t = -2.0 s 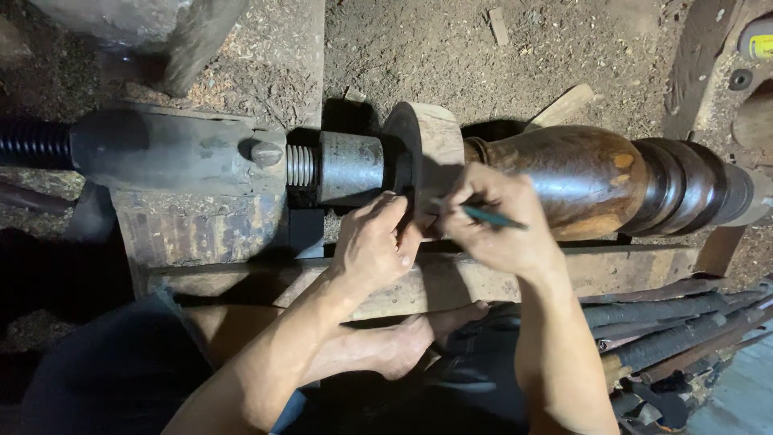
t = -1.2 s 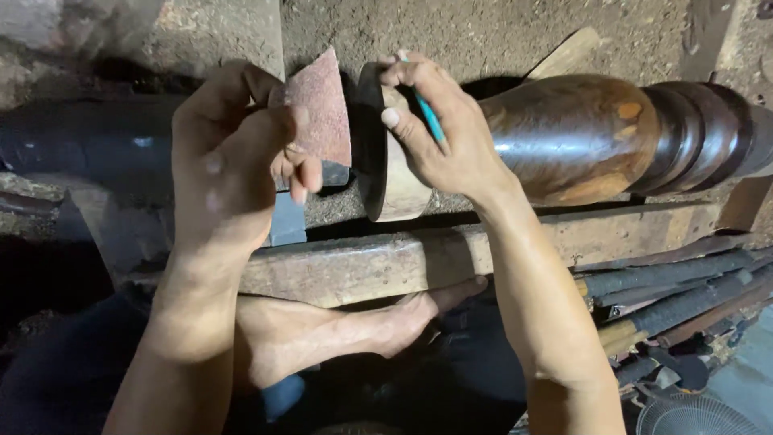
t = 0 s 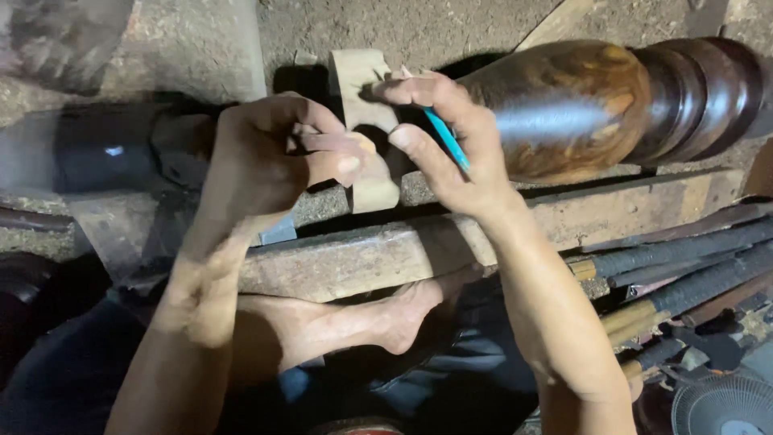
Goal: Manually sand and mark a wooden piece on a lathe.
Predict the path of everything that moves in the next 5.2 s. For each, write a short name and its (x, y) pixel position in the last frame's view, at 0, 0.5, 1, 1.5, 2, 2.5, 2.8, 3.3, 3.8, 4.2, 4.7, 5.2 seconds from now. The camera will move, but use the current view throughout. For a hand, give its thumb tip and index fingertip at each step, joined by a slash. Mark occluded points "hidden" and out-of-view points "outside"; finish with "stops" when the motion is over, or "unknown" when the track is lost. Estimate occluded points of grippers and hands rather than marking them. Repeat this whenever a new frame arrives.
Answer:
teal pencil: (442, 130) (458, 115) (454, 116) (455, 120) (454, 125) (469, 118) (465, 116) (506, 111) (470, 129) (467, 125) (483, 126) (452, 127)
reddish sandpaper piece: (343, 151) (380, 138) (382, 130) (383, 137) (383, 142) (382, 143) (381, 142) (382, 146) (382, 142) (382, 142) (388, 149) (385, 158)
turned wooden post with pale disc end: (551, 114) (566, 105) (559, 114) stops
left hand: (353, 155)/(337, 133) (381, 145)/(360, 114) (376, 163)/(377, 98) (381, 170)/(371, 124) (383, 175)/(370, 128) (381, 167)/(370, 124) (382, 168)/(371, 121) (379, 171)/(369, 128) (382, 171)/(373, 125) (381, 172)/(370, 123) (384, 176)/(371, 137) (388, 181)/(377, 139)
right hand: (391, 138)/(389, 103) (400, 144)/(426, 107) (398, 151)/(422, 112) (400, 153)/(425, 112) (400, 161)/(423, 111) (414, 145)/(439, 104) (400, 151)/(433, 104) (457, 115)/(461, 82) (407, 153)/(437, 106) (408, 155)/(434, 107) (452, 106)/(450, 108) (396, 121)/(422, 130)

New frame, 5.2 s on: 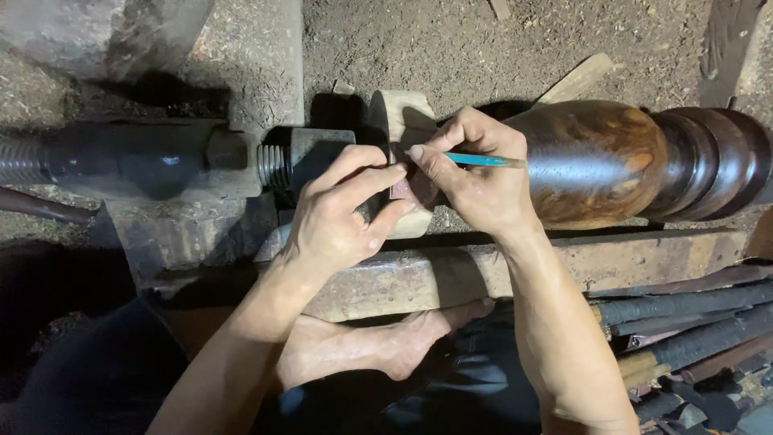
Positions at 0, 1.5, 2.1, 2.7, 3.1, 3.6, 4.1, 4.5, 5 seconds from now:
teal pencil: (469, 158) (465, 232) (475, 220) (574, 165) (418, 132) (434, 180) (475, 165) (493, 164) (495, 169)
reddish sandpaper piece: (406, 185) (410, 174) (411, 176) (354, 142) (354, 130) (324, 148) (399, 153) (415, 166) (417, 169)
turned wooden post with pale disc end: (563, 164) (563, 164) (563, 164) (563, 164) (562, 162) (549, 163) stops
left hand: (407, 206)/(399, 167) (401, 198)/(394, 162) (404, 199)/(396, 162) (357, 167)/(361, 127) (322, 143)/(309, 104) (317, 136)/(327, 141) (396, 162)/(399, 134) (399, 163)/(390, 149) (400, 162)/(394, 154)
right hand: (416, 152)/(441, 160) (428, 211)/(447, 217) (429, 203)/(454, 214) (538, 125)/(530, 102) (387, 127)/(401, 99) (413, 166)/(409, 145) (403, 165)/(432, 148) (423, 168)/(461, 141) (423, 171)/(462, 144)

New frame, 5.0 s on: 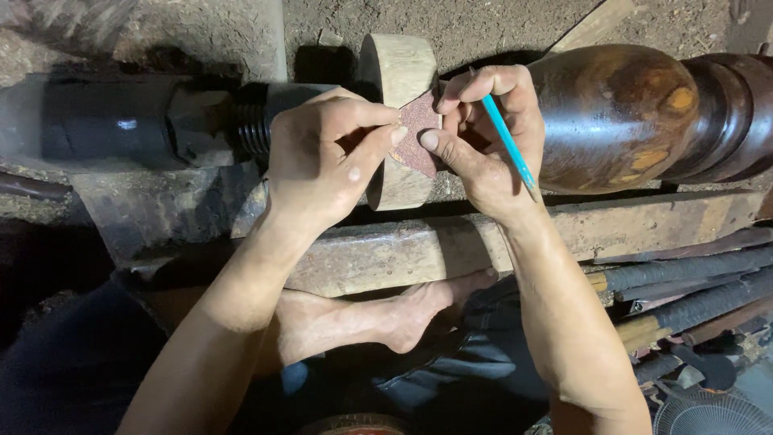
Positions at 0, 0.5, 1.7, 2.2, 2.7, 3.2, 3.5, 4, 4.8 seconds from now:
teal pencil: (504, 134) (502, 138) (439, 219) (438, 219) (543, 124) (467, 100) (461, 126) (508, 170) (506, 160)
reddish sandpaper piece: (417, 134) (418, 134) (420, 132) (425, 132) (427, 156) (434, 181) (430, 188) (437, 186) (428, 194)
turned wooden post with pale disc end: (580, 121) (580, 121) (580, 121) (580, 121) (580, 121) (585, 159) (599, 153) (597, 141) (597, 141)
left hand: (398, 126)/(391, 116) (401, 127)/(379, 128) (407, 134)/(381, 134) (412, 135)/(386, 131) (420, 150)/(393, 138) (425, 164)/(405, 158) (419, 179)/(410, 161) (418, 188)/(409, 166) (418, 188)/(407, 169)
right hand: (423, 137)/(469, 105) (425, 140)/(470, 107) (405, 191)/(409, 184) (403, 190)/(405, 181) (490, 115)/(513, 107) (451, 68)/(430, 71) (436, 97)/(422, 90) (479, 151)/(485, 144) (465, 152)/(491, 158)

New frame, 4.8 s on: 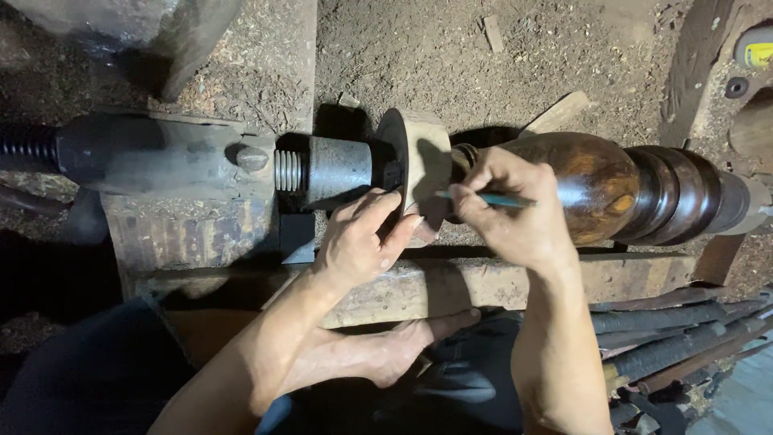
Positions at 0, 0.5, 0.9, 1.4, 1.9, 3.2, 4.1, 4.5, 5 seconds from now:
teal pencil: (489, 199) (481, 199) (476, 203) (435, 150) (428, 184) (476, 167) (481, 175) (476, 179) (507, 272)
reddish sandpaper piece: (423, 225) (423, 224) (423, 226) (333, 188) (354, 158) (399, 193) (397, 199) (401, 200) (395, 202)
left hand: (414, 220)/(405, 203) (410, 220)/(404, 202) (407, 221)/(397, 212) (316, 169)/(314, 184) (365, 161)/(352, 170) (391, 210)/(387, 175) (392, 216)/(386, 183) (396, 216)/(388, 184) (389, 220)/(383, 187)
right hand: (455, 191)/(477, 197) (449, 193)/(467, 198) (449, 195)/(456, 193) (410, 146)/(408, 128) (419, 176)/(409, 159) (414, 205)/(459, 163) (427, 199)/(457, 166) (420, 204)/(457, 172) (467, 246)/(462, 240)

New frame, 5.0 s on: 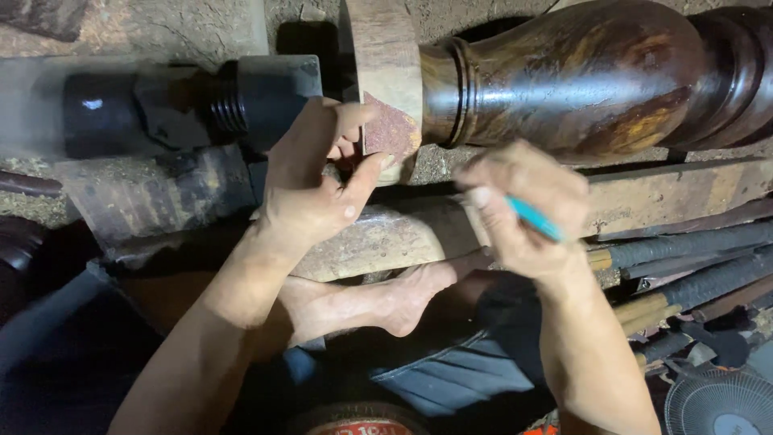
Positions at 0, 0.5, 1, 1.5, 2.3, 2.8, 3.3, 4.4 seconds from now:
teal pencil: (525, 213) (458, 200) (505, 190) (524, 147) (477, 135) (484, 145) (495, 159) (415, 129)
reddish sandpaper piece: (389, 130) (396, 131) (401, 131) (401, 130) (399, 128) (400, 129) (403, 128) (301, 89)
turned wooden post with pale disc end: (577, 82) (577, 82) (577, 82) (577, 82) (577, 82) (577, 82) (577, 82) (575, 135)
left hand: (385, 155)/(371, 110) (387, 154)/(392, 120) (391, 150)/(394, 119) (395, 150)/(398, 121) (391, 152)/(397, 120) (394, 151)/(401, 119) (395, 151)/(401, 118) (284, 93)/(290, 64)
right hand: (475, 182)/(471, 175) (427, 193)/(444, 192) (467, 177)/(482, 186) (487, 130)/(501, 138) (436, 123)/(462, 134) (442, 133)/(457, 135) (451, 149)/(457, 153) (388, 133)/(396, 95)

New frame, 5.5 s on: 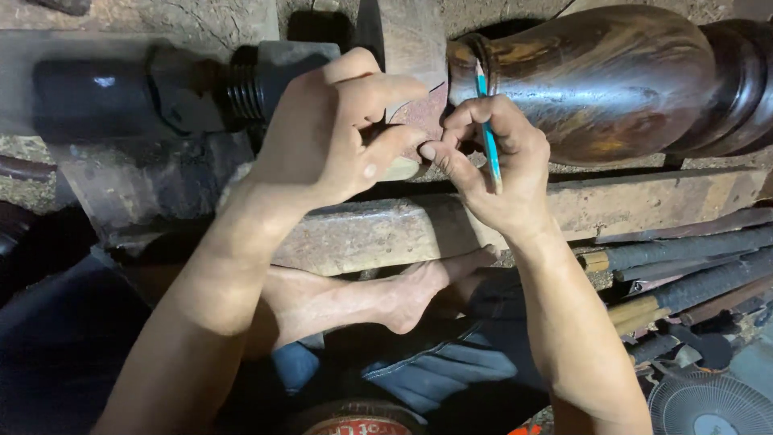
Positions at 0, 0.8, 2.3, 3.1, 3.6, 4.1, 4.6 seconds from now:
teal pencil: (488, 127) (487, 130) (506, 167) (426, 218) (428, 217) (495, 191) (489, 81)
reddish sandpaper piece: (420, 117) (421, 130) (422, 134) (426, 134) stops
left hand: (414, 125)/(410, 93) (401, 117)/(407, 107) (412, 130)/(370, 120) (423, 134)/(373, 121) (420, 135)/(375, 121) (419, 136)/(378, 111) (422, 137)/(393, 103)
right hand: (431, 149)/(455, 136) (429, 157)/(455, 135) (456, 176)/(459, 154) (404, 207)/(414, 199) (411, 206)/(418, 201) (471, 177)/(486, 169) (429, 118)/(470, 62)

